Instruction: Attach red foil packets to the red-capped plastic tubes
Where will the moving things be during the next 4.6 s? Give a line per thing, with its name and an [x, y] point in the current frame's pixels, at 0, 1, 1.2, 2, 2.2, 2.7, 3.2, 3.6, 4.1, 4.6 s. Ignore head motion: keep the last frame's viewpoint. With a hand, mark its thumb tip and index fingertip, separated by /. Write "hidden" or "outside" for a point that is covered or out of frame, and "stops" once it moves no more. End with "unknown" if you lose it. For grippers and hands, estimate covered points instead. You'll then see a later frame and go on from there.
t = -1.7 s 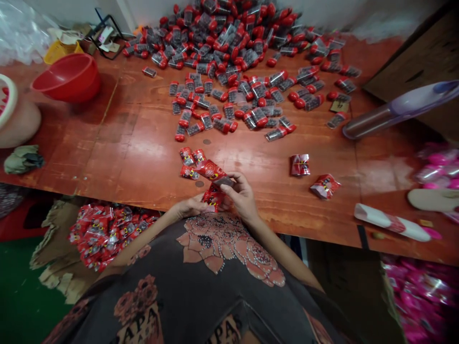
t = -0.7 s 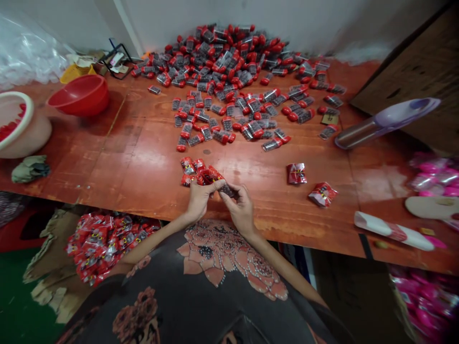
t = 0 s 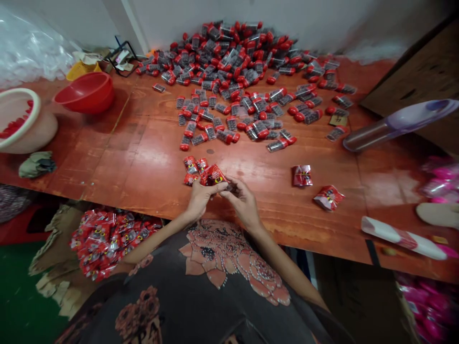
bunch of red foil packets: [212, 177] [195, 166] [198, 162] [205, 174] [209, 175] [210, 172] [214, 174] [215, 174] [217, 176] [212, 176]
red-capped plastic tube: [229, 185] [212, 164] hidden hidden hidden hidden hidden hidden hidden hidden
red-capped plastic tube: [224, 138] [224, 138] [224, 138] [228, 182] [232, 181] [227, 187] [235, 186] stops
left hand: [226, 182]/[217, 182] [206, 161]/[206, 161] [209, 157]/[204, 159] [212, 161]/[209, 164] [214, 163]/[210, 164] [221, 165]/[213, 162] [231, 176]/[222, 174] [231, 183]/[222, 174] [232, 186]/[225, 180] [225, 181]/[217, 175]
right hand: [222, 192]/[225, 178] [210, 167]/[209, 158] [216, 161]/[211, 152] [233, 184]/[226, 178] [237, 188]/[232, 176] [234, 190]/[228, 178] [242, 187]/[237, 178] [239, 188]/[234, 181] [237, 190]/[233, 180] [232, 192]/[229, 179]

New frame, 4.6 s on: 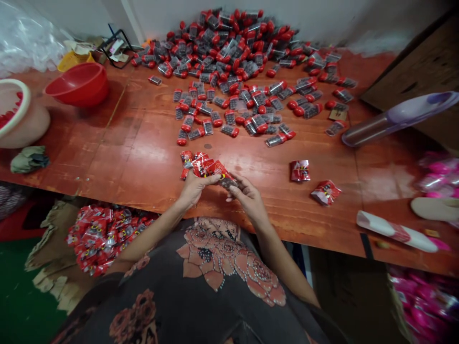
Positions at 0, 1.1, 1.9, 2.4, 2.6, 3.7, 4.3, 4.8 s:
bunch of red foil packets: [209, 170] [201, 164] [211, 165] stops
red-capped plastic tube: [229, 182] [216, 162] hidden hidden hidden hidden hidden hidden
red-capped plastic tube: [229, 131] [229, 131] [238, 160] [243, 167] [232, 174] [233, 177] [238, 182] [233, 180]
left hand: [222, 175]/[215, 170] [211, 158]/[205, 157] [216, 156]/[210, 156] [216, 155]/[211, 158] [216, 155]/[211, 157] [227, 168]/[218, 158] [229, 173]/[219, 170] [229, 175]/[219, 172]
right hand: [230, 187]/[227, 174] [216, 165]/[212, 152] [230, 168]/[229, 167] [239, 172]/[242, 159] [231, 180]/[234, 163] [232, 183]/[234, 170] [231, 184]/[238, 173] [228, 186]/[229, 171]

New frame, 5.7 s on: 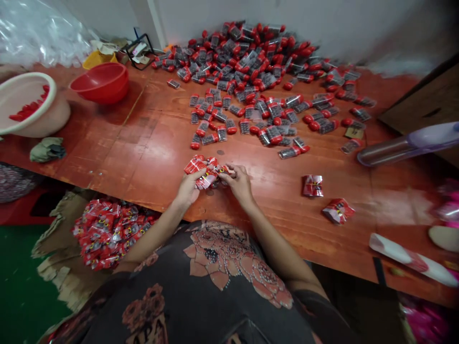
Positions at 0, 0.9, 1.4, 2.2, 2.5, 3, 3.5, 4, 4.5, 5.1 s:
bunch of red foil packets: [202, 174] [230, 171] [229, 176] [232, 174] [234, 174] [233, 174] [232, 171] [230, 170] [234, 174] [221, 180]
red-capped plastic tube: [289, 153] [289, 149] [254, 180] [253, 186] [256, 188] [256, 190] [252, 190] [251, 191] [250, 188] [237, 186]
left hand: [208, 168]/[205, 162] [239, 162]/[234, 162] [235, 166]/[232, 164] [247, 176]/[237, 173] [252, 179]/[242, 176] [251, 186]/[240, 171] [248, 180]/[237, 176] [247, 182]/[237, 176] [250, 185]/[239, 179] [233, 183]/[227, 172]
right hand: [223, 172]/[226, 165] [282, 149]/[286, 146] [250, 184]/[256, 172] [246, 190]/[252, 180] [249, 190]/[253, 183] [247, 192]/[253, 186] [245, 195]/[252, 178] [244, 194]/[250, 183] [244, 194]/[250, 182] [236, 191]/[239, 179]

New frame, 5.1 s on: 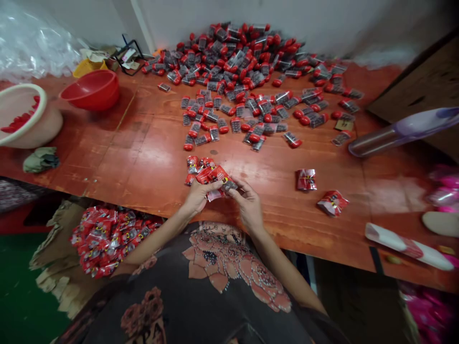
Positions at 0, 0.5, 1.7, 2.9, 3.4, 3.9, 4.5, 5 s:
bunch of red foil packets: [212, 180] [183, 177] [216, 169] [220, 173] [224, 174] [223, 176] [219, 177] [216, 178]
red-capped plastic tube: [229, 184] [209, 171] hidden hidden hidden hidden hidden hidden
red-capped plastic tube: hidden hidden [249, 154] [240, 184] [242, 189] [243, 191] [238, 192] [235, 186]
left hand: [224, 181]/[218, 171] [191, 174]/[189, 166] [224, 161]/[221, 161] [237, 179]/[227, 175] [238, 189]/[229, 180] [237, 185]/[228, 179] [235, 187]/[225, 182] [236, 186]/[229, 179]
right hand: [228, 189]/[230, 177] [210, 176]/[212, 167] [253, 155]/[249, 152] [239, 191]/[237, 178] [239, 193]/[241, 187] stops

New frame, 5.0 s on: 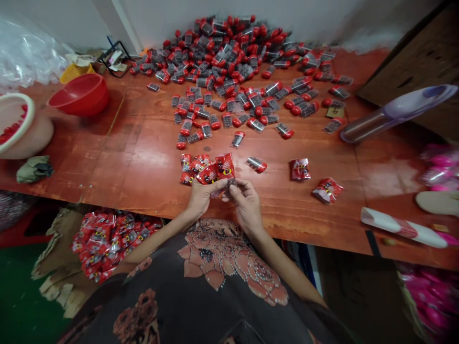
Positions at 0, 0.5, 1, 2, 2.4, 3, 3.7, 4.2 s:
bunch of red foil packets: [209, 175] [208, 179] [208, 177] [208, 176] [205, 177] [203, 177] [207, 185] [202, 191]
red-capped plastic tube: [229, 182] [228, 181] [227, 182] [225, 187] [228, 188] [228, 185] [229, 195] [221, 191]
left hand: [229, 181]/[221, 175] [225, 179]/[218, 179] [219, 174]/[212, 170] [224, 183]/[213, 179] [222, 184]/[211, 181] [216, 177]/[209, 175] [223, 192]/[213, 180] [213, 192]/[210, 190]
right hand: [231, 186]/[233, 181] [230, 187]/[233, 185] [230, 188]/[232, 183] [229, 188]/[230, 185] [226, 193]/[229, 186] [225, 193]/[230, 181] [224, 200]/[232, 193] [221, 199]/[222, 188]

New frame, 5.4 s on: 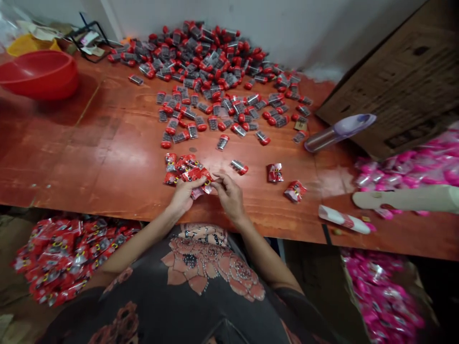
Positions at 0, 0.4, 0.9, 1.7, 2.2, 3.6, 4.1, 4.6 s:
bunch of red foil packets: [196, 180] [201, 180] [198, 180] [201, 181] [201, 181] [191, 187] [166, 185] [83, 237]
red-capped plastic tube: [211, 178] [212, 161] [212, 161] [212, 161] [212, 161] [212, 161] [209, 163] [126, 193]
red-capped plastic tube: [239, 167] [232, 166] [227, 179] [218, 192] [221, 192] [206, 184] hidden hidden
bunch of foil-wrapped tubes: [179, 167] [179, 167] [179, 167] [179, 167] [179, 167] [179, 167] [177, 172] [95, 219]
left hand: [207, 177]/[200, 172] [209, 171]/[202, 171] [202, 169]/[200, 164] [215, 181]/[206, 178] [218, 188]/[208, 181] [205, 187]/[201, 183] [178, 187]/[163, 168] [96, 239]/[93, 219]
right hand: [213, 183]/[210, 174] [228, 168]/[232, 165] [228, 185]/[227, 179] [221, 198]/[220, 186] [222, 198]/[221, 188] [206, 191]/[206, 185] [184, 188]/[179, 162] [104, 238]/[90, 213]

